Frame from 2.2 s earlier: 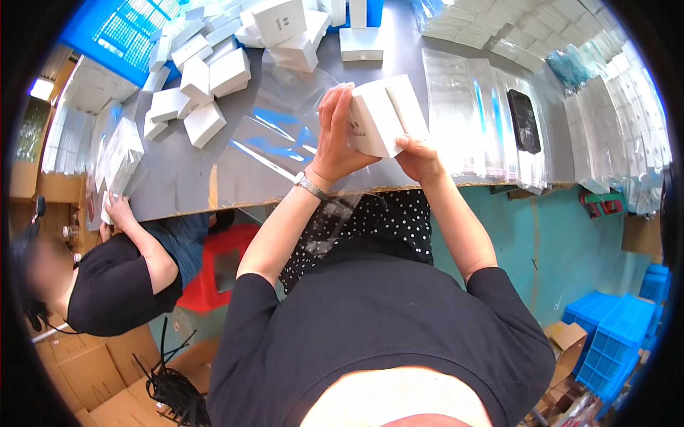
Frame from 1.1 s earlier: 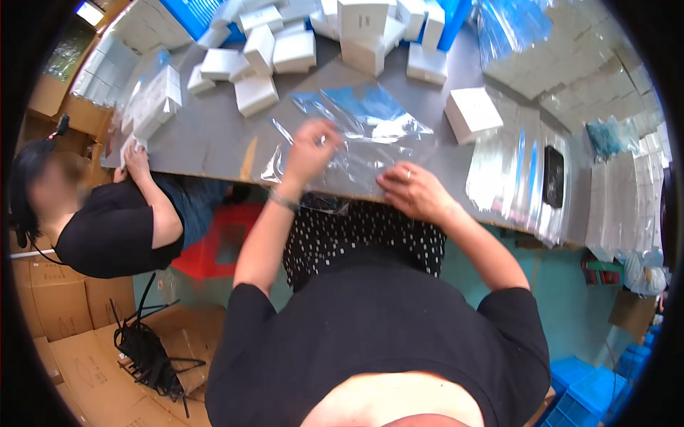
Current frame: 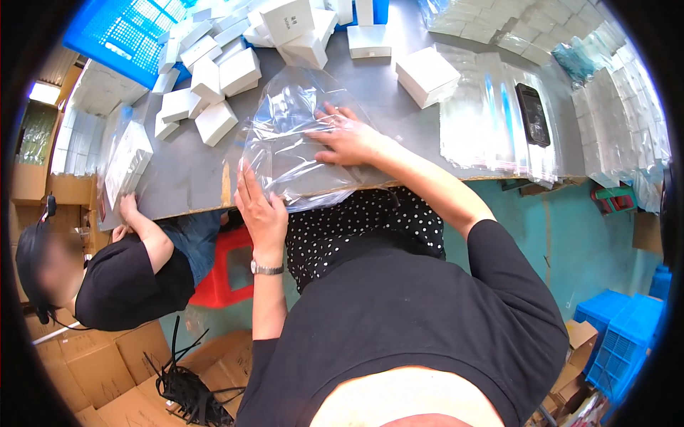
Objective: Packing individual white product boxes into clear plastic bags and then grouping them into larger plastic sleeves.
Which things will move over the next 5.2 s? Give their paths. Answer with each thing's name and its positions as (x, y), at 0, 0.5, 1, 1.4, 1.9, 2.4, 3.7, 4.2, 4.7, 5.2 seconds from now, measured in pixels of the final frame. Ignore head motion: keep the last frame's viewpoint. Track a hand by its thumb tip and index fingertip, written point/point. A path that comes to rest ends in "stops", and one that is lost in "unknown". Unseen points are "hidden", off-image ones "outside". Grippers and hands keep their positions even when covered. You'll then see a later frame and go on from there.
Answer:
clear plastic bag: (305, 139) (306, 137) (289, 149) (294, 138) (264, 158) (262, 176) (280, 150) (278, 152) (280, 157) (268, 175)
pair of white boxes: (427, 77) (420, 73) (341, 141) (303, 128) (289, 124) (268, 112) (261, 108) stops
pair of white boxes: hidden hidden hidden hidden hidden hidden (382, 109) (363, 117) (361, 37) (377, 77)
left hand: (268, 196)/(249, 164) (277, 201)/(285, 163) (276, 202)/(274, 155) (295, 209)/(302, 161) (265, 236)/(249, 212) (268, 254)/(253, 220) (279, 252)/(265, 218) (278, 249)/(263, 218) (276, 255)/(256, 222) (272, 250)/(261, 216)
right hand: (321, 167)/(307, 140) (415, 96)/(421, 65) (360, 177)/(349, 133) (318, 166)/(311, 124) (301, 153)/(290, 119) (272, 138)/(258, 108) (373, 106)/(356, 86) (363, 137)/(369, 94) (358, 58)/(370, 31) (385, 101)/(383, 69)

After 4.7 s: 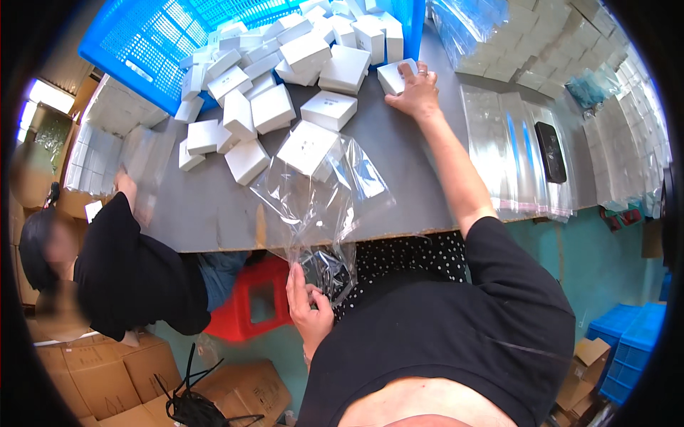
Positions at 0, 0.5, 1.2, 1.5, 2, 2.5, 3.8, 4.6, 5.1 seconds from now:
clear plastic bag: (321, 197) (314, 219) (310, 223) (308, 214) (311, 201) (330, 191) (320, 227) (301, 213) (300, 205)
pair of white boxes: (398, 77) (417, 123) (374, 214) (302, 191) (279, 182) (284, 162) stops
pair of white boxes: hidden (392, 137) (392, 137) (392, 137) (392, 137) (398, 85) (430, 184) (290, 249) (281, 233)
left hand: (314, 293)/(297, 262) (314, 291)/(308, 260) (321, 286)/(291, 251) (344, 283)/(334, 249) (343, 279)/(335, 247) (340, 285)/(327, 250) (331, 291)/(310, 258) (343, 278)/(312, 246) (327, 266)/(303, 238)
right hand: (394, 97)/(406, 70) (422, 144)/(422, 114) (385, 230)/(383, 186) (320, 223)/(306, 189) (327, 223)/(324, 203) (401, 105)/(400, 72) (446, 190)/(440, 149) (321, 242)/(296, 210) (306, 232)/(291, 195)

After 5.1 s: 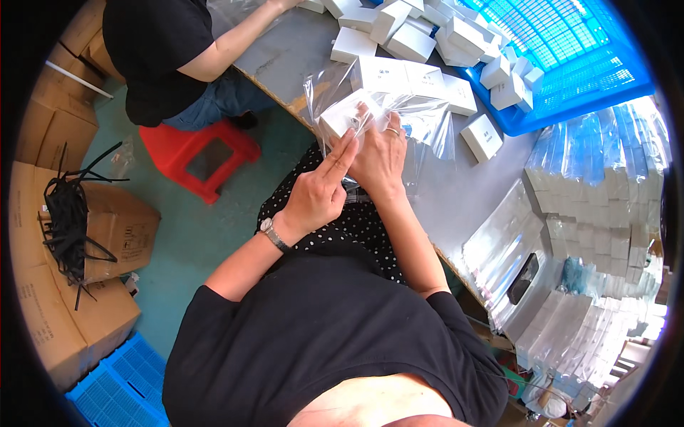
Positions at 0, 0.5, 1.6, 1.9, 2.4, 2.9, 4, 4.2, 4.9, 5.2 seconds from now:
clear plastic bag: (379, 117) (393, 118) (405, 135) (406, 129) (397, 119) (379, 132) (364, 130) (368, 134) (381, 127) (383, 132)
pair of white boxes: (351, 117) (383, 126) (363, 117) (365, 104) (354, 74) (333, 82) stops
pair of white boxes: (482, 138) (482, 138) (482, 138) (482, 138) (482, 138) (483, 138) (459, 155) (504, 144) (379, 198) (426, 133)
left hand: (335, 182)/(357, 140) (351, 189)/(382, 154) (334, 181)/(364, 154) (334, 184)/(366, 159) (327, 185)/(353, 155) (300, 183)/(317, 148) (284, 184)/(300, 145) (280, 180)/(298, 140) (305, 190)/(325, 138) (323, 206)/(351, 159)
right hand: (343, 141)/(367, 105) (362, 153)/(387, 114) (344, 155)/(346, 152) (340, 145)/(341, 140) (330, 119)/(332, 111) (473, 156)/(489, 138) (457, 163)/(469, 138) (494, 148)/(516, 144) (385, 220)/(394, 159) (406, 149)/(438, 126)

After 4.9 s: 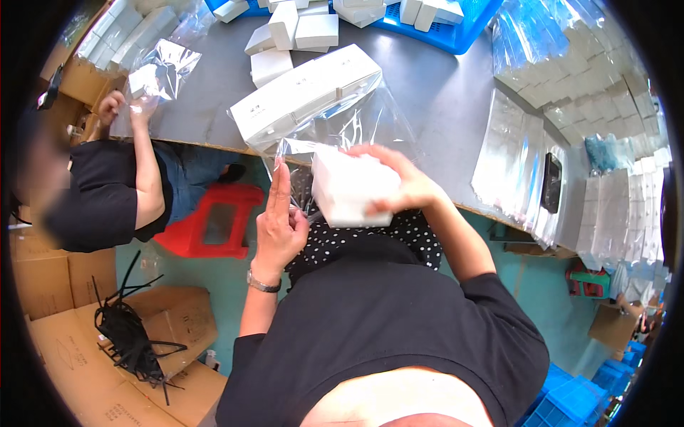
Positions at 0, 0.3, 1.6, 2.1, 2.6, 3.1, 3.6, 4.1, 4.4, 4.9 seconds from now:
clear plastic bag: (326, 123) (329, 126) (319, 125) (316, 115) (329, 120) (336, 128) (319, 127) (322, 127) (322, 125) (315, 112)
pair of white boxes: (353, 188) (371, 103) (359, 76) stops
pair of white boxes: (360, 10) (360, 10) (365, 6) (340, 143) (328, 107) (322, 107) stops
pair of white boxes: hidden hidden hidden hidden (433, 10) (434, 11) (416, 70) (402, 46) (378, 21) (359, 28)
left hand: (295, 213)/(282, 163) (318, 217)/(313, 167) (306, 219)/(289, 172) (311, 209)/(289, 151) (322, 221)/(308, 171) (310, 230)/(298, 183) (305, 223)/(293, 175) (307, 222)/(294, 176) (308, 224)/(294, 177) (308, 211)/(294, 166)
right hand: (373, 203)/(355, 144) (366, 126)/(380, 89) (361, 23)/outside (352, 175)/(343, 127) (341, 156)/(343, 132) (427, 18)/(448, 8) (426, 85)/(419, 64) (407, 74)/(408, 48) (379, 47)/(380, 25) (366, 52)/(370, 26)

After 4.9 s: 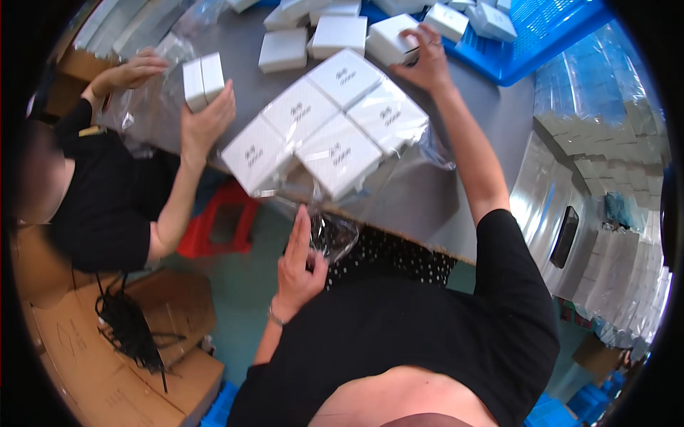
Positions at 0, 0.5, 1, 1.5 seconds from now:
clear plastic bag: (331, 144) (318, 159) (324, 154) (329, 155)
pair of white boxes: (392, 39) (352, 263) (357, 233) (347, 234)
left hand: (315, 253)/(304, 210) (317, 259)/(299, 217) (336, 238)/(322, 203) (338, 255)/(335, 226)
right hand: (396, 64)/(405, 34) (390, 263)/(371, 213) (368, 240)/(371, 198) (349, 241)/(357, 211)

